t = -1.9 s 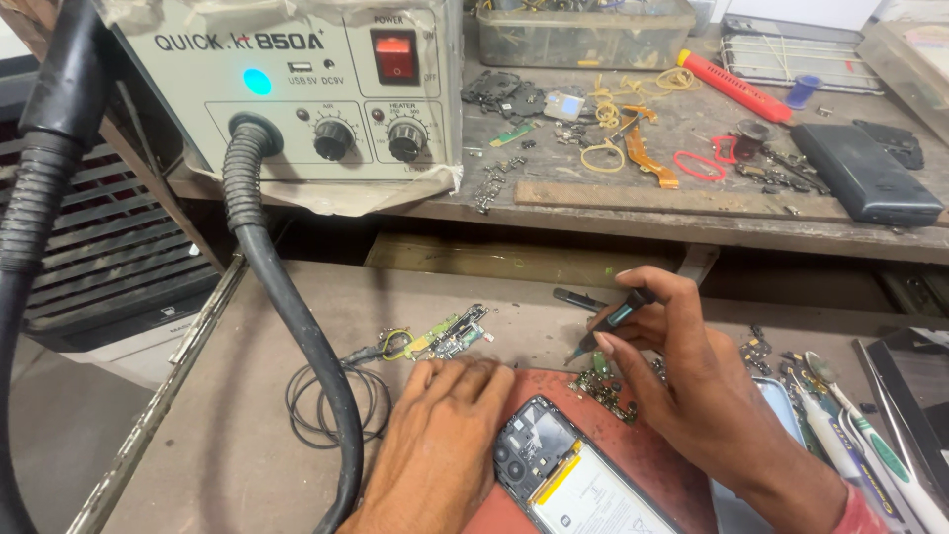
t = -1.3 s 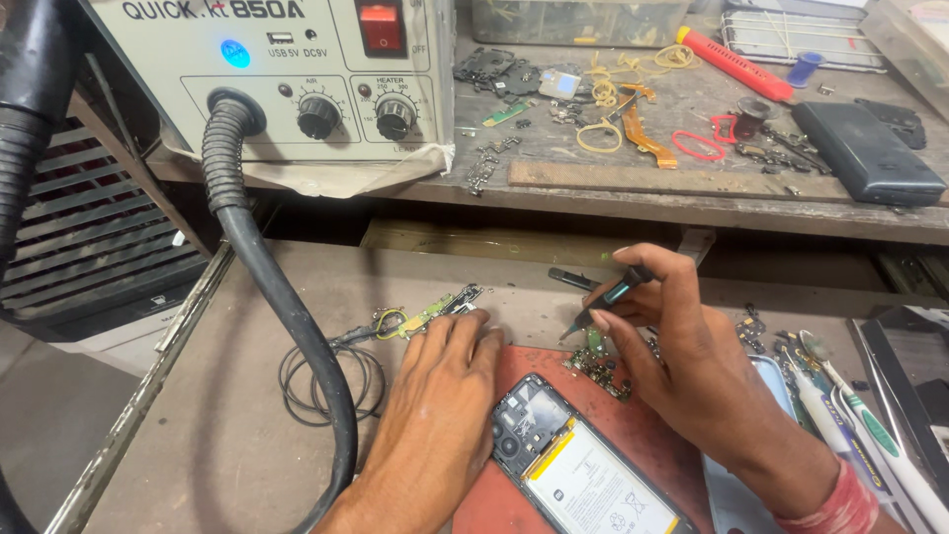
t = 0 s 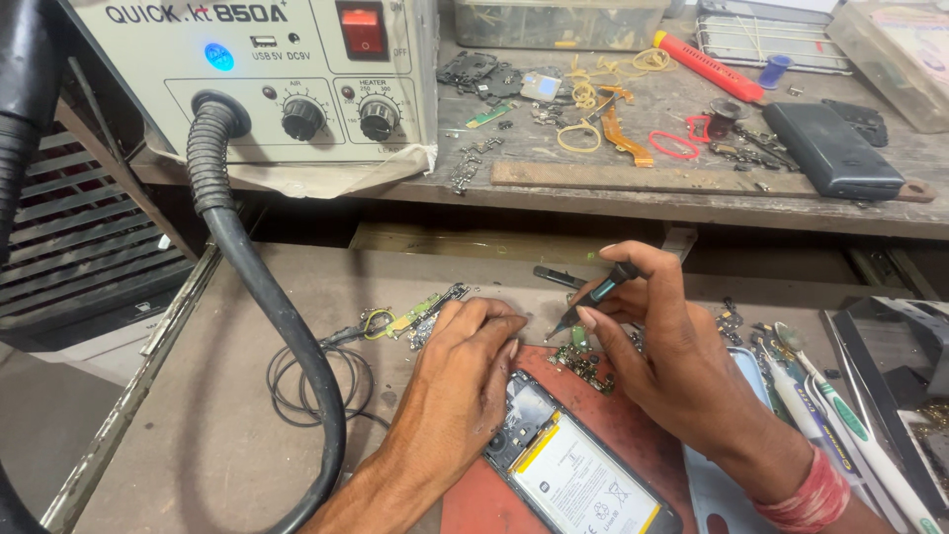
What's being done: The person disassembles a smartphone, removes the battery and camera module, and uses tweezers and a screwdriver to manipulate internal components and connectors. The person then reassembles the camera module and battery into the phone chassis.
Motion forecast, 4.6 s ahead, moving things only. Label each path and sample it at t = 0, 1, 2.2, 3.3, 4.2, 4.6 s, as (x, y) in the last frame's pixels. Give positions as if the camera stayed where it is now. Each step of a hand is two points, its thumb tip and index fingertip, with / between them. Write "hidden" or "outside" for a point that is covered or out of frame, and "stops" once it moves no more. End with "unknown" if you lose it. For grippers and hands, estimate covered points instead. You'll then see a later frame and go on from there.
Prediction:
black and teal precision screwdriver: (592, 298) (613, 291) (588, 323) (603, 308) stops
left hand: (514, 350)/(523, 322) (513, 349)/(518, 316) (490, 380)/(515, 372) (535, 379)/(536, 361) (530, 381)/(524, 371) (531, 380)/(528, 368)
right hand: (590, 317)/(613, 250) (611, 305)/(649, 241) (582, 339)/(602, 271) (605, 321)/(632, 257) (596, 331)/(627, 267) (600, 331)/(631, 268)

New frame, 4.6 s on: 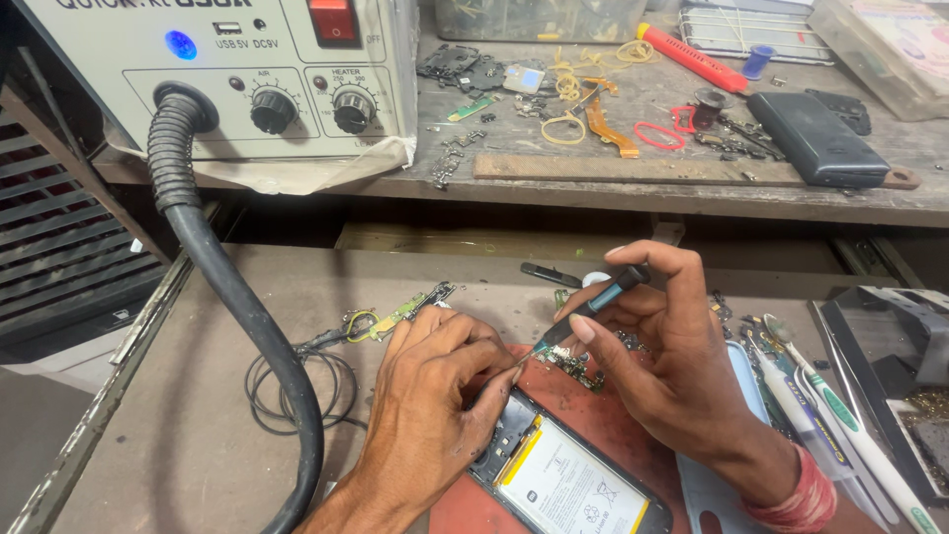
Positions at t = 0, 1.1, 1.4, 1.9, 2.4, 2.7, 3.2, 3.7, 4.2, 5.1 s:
black and teal precision screwdriver: (586, 310) (586, 308) (586, 312) (589, 306) (560, 319) (557, 322) (550, 326) (551, 328) (540, 332) (531, 358)
left hand: (515, 379)/(512, 367) (512, 375)/(507, 369) (512, 375)/(508, 367) (480, 361)/(492, 343) (471, 406)/(476, 382) (472, 408)/(480, 383) (480, 414)/(489, 386) (485, 415)/(493, 391) (482, 415)/(493, 391) (490, 393)/(507, 364)
right hand: (583, 327)/(613, 261) (582, 328)/(616, 260) (578, 329)/(625, 262) (579, 325)/(620, 258) (559, 339)/(584, 268) (558, 345)/(578, 267) (552, 350)/(567, 262) (552, 354)/(564, 263) (561, 353)/(546, 268) (527, 350)/(526, 297)

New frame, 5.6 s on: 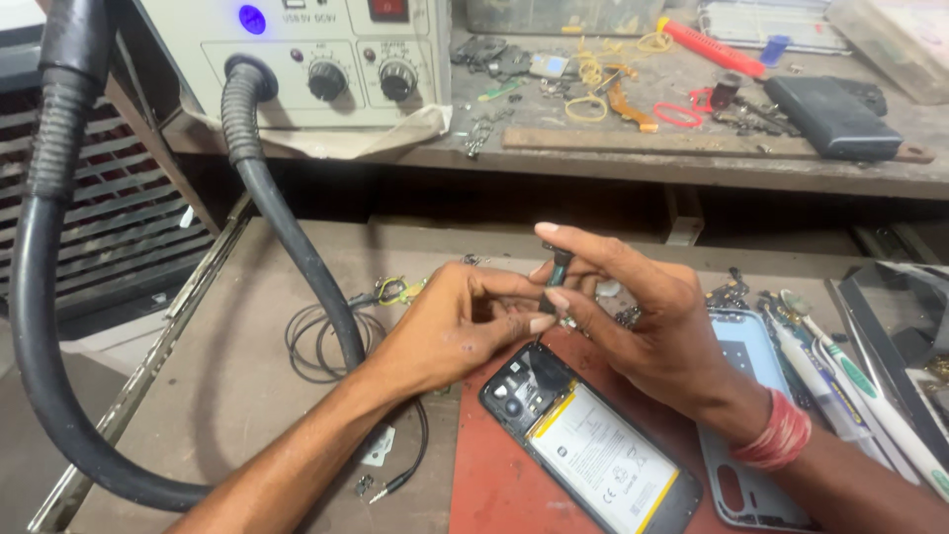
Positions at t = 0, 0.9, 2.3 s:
left hand: (541, 328)/(562, 308) (501, 347)/(551, 316) (480, 321)/(502, 312)

